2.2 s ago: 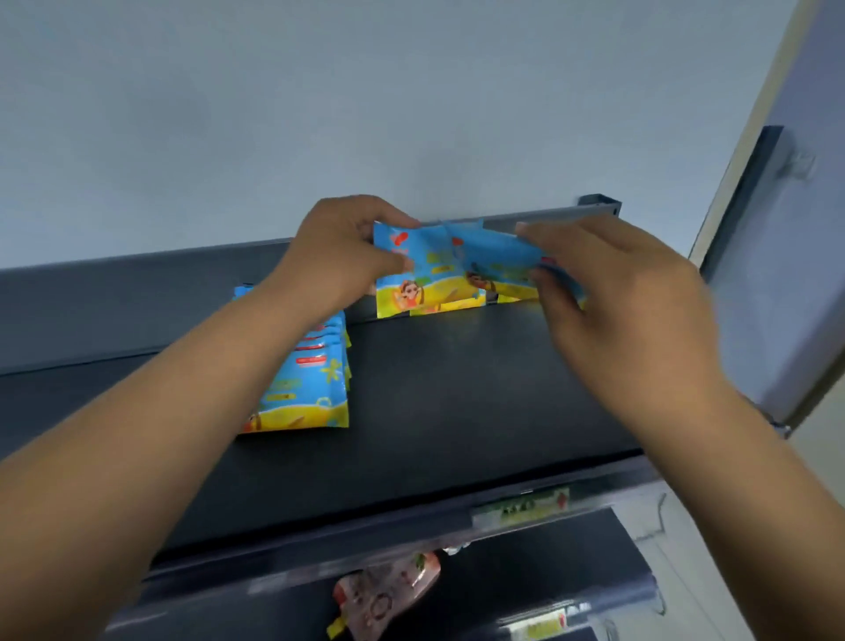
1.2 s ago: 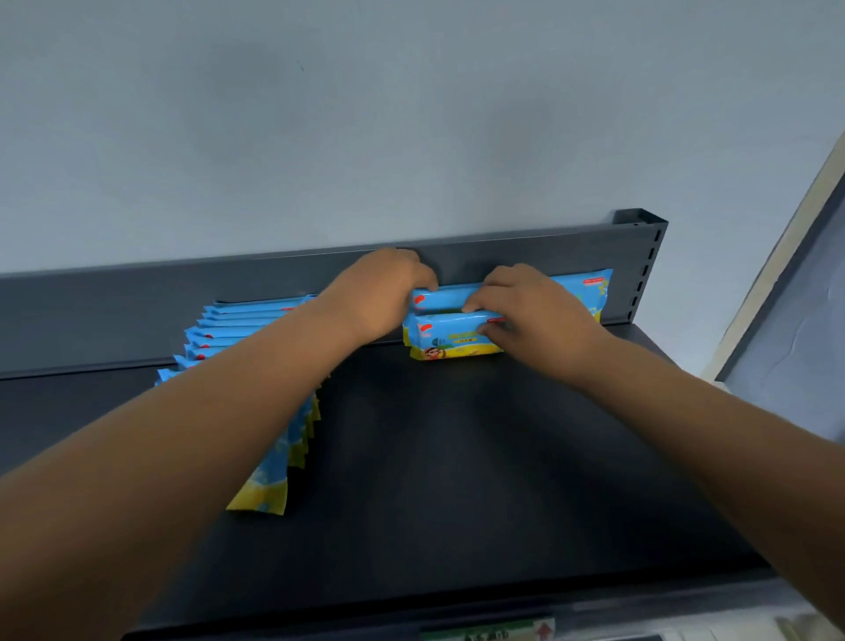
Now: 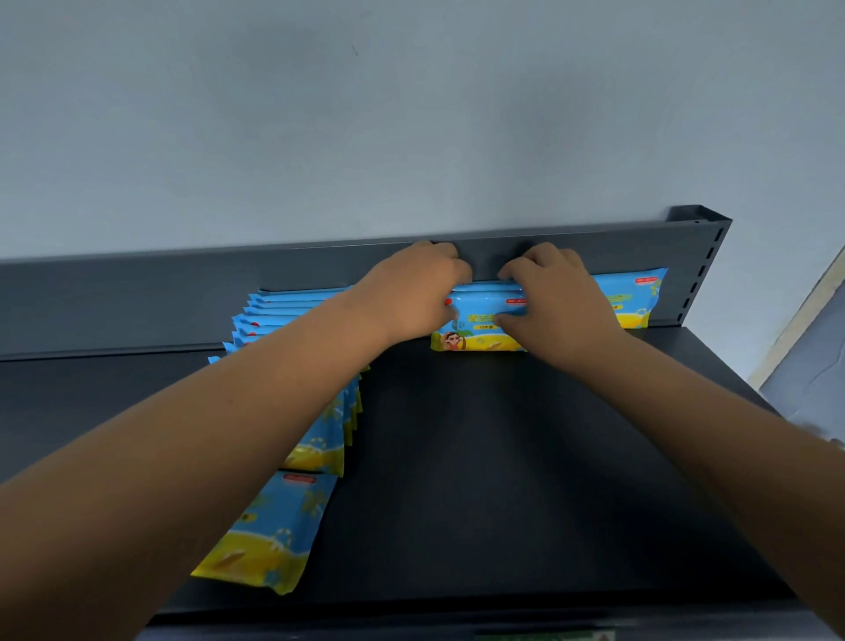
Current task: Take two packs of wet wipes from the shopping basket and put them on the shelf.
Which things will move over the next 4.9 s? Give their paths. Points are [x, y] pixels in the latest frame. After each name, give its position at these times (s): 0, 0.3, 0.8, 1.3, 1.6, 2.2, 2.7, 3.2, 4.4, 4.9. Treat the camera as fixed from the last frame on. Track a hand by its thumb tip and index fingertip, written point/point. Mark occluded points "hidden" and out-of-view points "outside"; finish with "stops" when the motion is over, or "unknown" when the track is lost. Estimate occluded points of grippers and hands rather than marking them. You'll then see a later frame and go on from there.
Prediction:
blue and yellow wet wipes pack: [268, 529] [268, 529] [268, 529] [285, 510] [298, 464] [301, 461] [309, 416] [302, 419] hidden hidden
left hand: [454, 306]/[464, 278] [453, 305]/[461, 275] [304, 276]/[303, 267] [187, 545]/[178, 505] [194, 508]/[177, 448] [202, 508]/[199, 435] [220, 436]/[214, 397] [223, 409]/[202, 356] outside outside
right hand: [500, 315]/[505, 271] [500, 315]/[504, 265] [399, 360]/[417, 362] [251, 551]/[301, 513] [269, 515]/[302, 464] [269, 508]/[320, 406] [300, 451]/[324, 386] [298, 446]/[332, 369] outside outside

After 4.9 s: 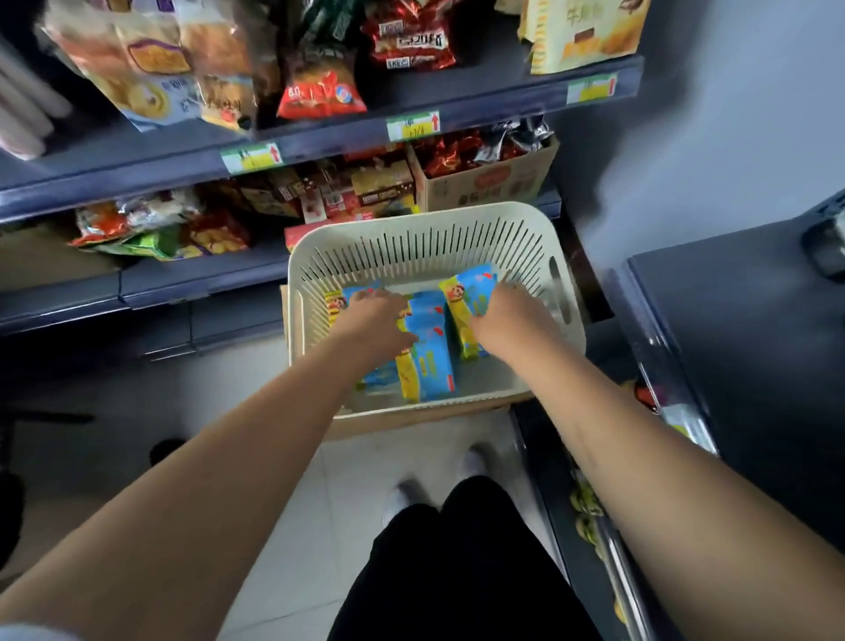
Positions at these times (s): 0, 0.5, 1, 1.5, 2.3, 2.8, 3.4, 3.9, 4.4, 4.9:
blue and yellow wet wipes pack: [425, 363] [434, 363] [438, 355] [447, 262] hidden hidden hidden hidden hidden hidden
blue and yellow wet wipes pack: [470, 304] [465, 301] [480, 306] [520, 218] hidden hidden hidden hidden hidden hidden
left hand: [417, 337]/[401, 311] [440, 363]/[425, 319] [433, 338]/[434, 320] [416, 254]/[410, 243] unknown
right hand: [473, 320]/[493, 305] [483, 330]/[499, 304] [507, 309]/[499, 293] [541, 230]/[545, 203] unknown

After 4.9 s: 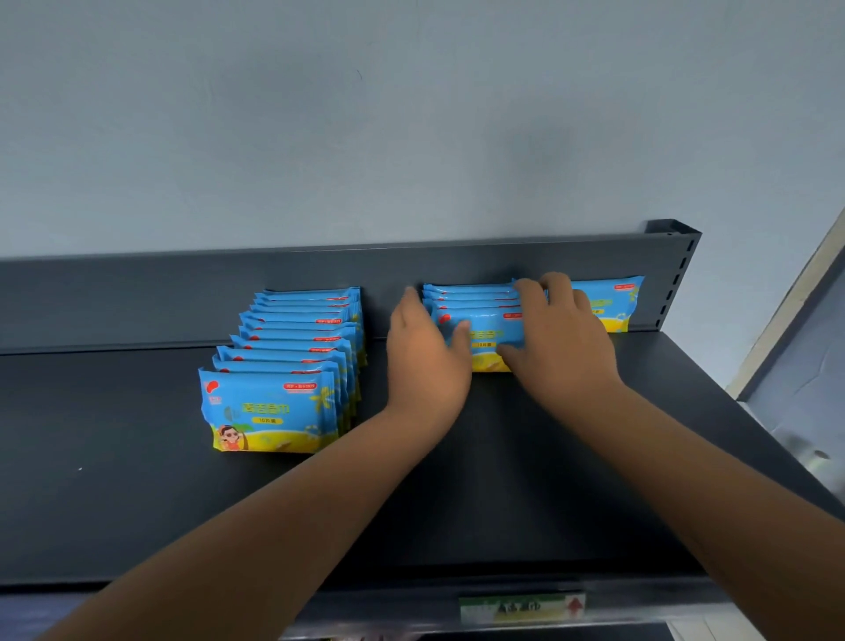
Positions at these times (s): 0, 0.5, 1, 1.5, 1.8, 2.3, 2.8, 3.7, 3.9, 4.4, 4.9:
blue and yellow wet wipes pack: [485, 340] hidden hidden hidden hidden hidden hidden hidden hidden [479, 317] [479, 317]
blue and yellow wet wipes pack: hidden hidden hidden hidden hidden outside outside hidden hidden outside [188, 631]
blue and yellow wet wipes pack: hidden hidden hidden hidden hidden outside outside hidden hidden outside [401, 480]
left hand: [462, 326]/[421, 293] [397, 301]/[353, 262] outside unknown
right hand: [504, 351]/[524, 292] [423, 307]/[416, 255] outside unknown

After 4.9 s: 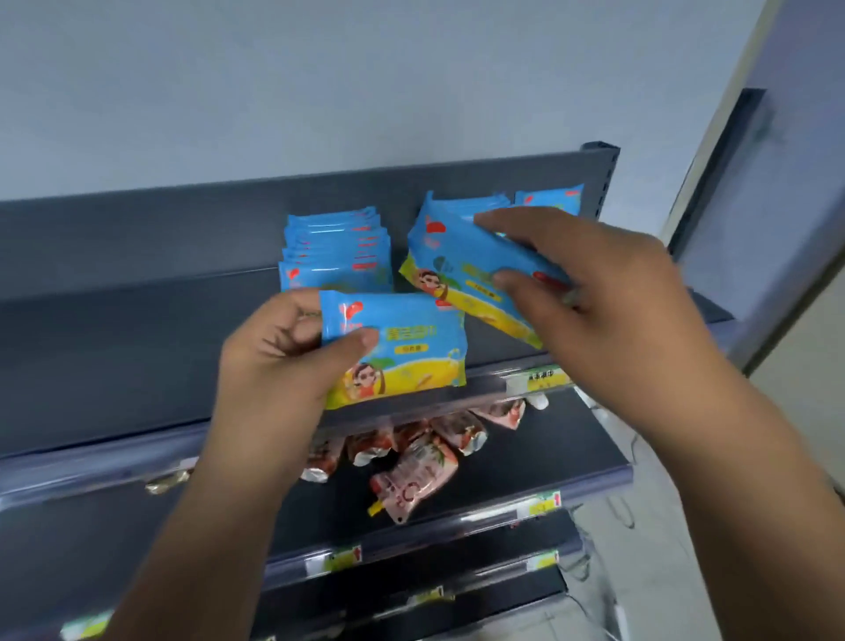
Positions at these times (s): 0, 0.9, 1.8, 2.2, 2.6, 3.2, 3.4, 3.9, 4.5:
blue and yellow wet wipes pack: [393, 346] [463, 242] [472, 217] [474, 216] hidden hidden hidden hidden hidden
blue and yellow wet wipes pack: [483, 274] [542, 227] [492, 234] [493, 230] hidden hidden hidden hidden hidden
left hand: [371, 339]/[359, 311] [465, 241]/[451, 226] [465, 242]/[449, 227] [473, 245]/[444, 204] [486, 211]/[475, 176] outside outside unknown
right hand: [511, 275]/[489, 218] [542, 226]/[525, 212] [487, 239]/[491, 212] [492, 245]/[496, 203] [497, 195]/[496, 161] outside outside outside outside

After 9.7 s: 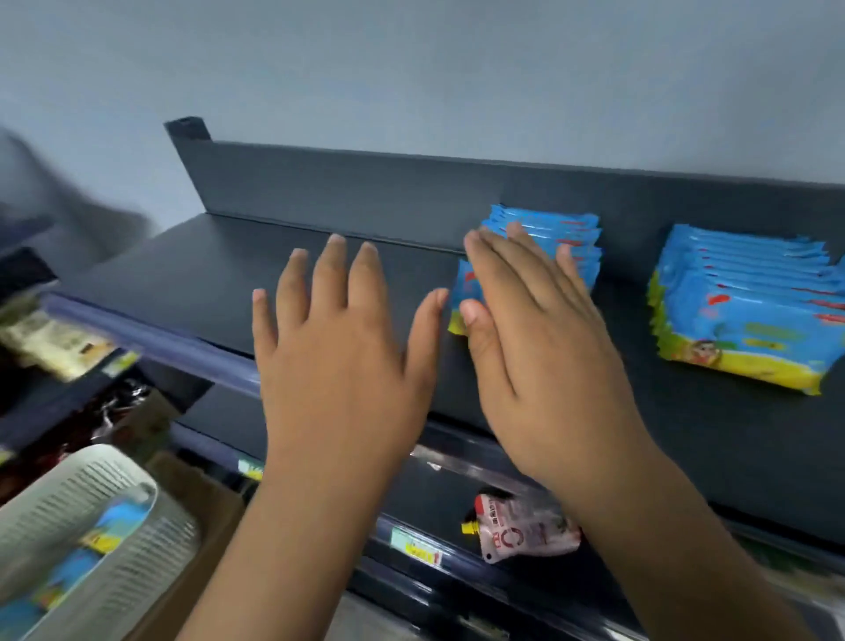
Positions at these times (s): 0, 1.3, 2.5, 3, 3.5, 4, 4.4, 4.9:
blue and yellow wet wipes pack: hidden outside outside outside [499, 409] [749, 353] [708, 318] [753, 310]
blue and yellow wet wipes pack: hidden [83, 537] outside [28, 369] [608, 311] outside [825, 358] [743, 358]
left hand: [430, 298]/[364, 259] [47, 578]/[0, 585] outside outside [454, 395]/[452, 371] [687, 349]/[683, 336] [700, 328]/[696, 316] [707, 362]/[697, 302]
right hand: [479, 299]/[481, 241] [91, 536]/[104, 530] outside [70, 393]/[49, 355] [685, 360]/[690, 291] outside outside [773, 403]/[791, 333]

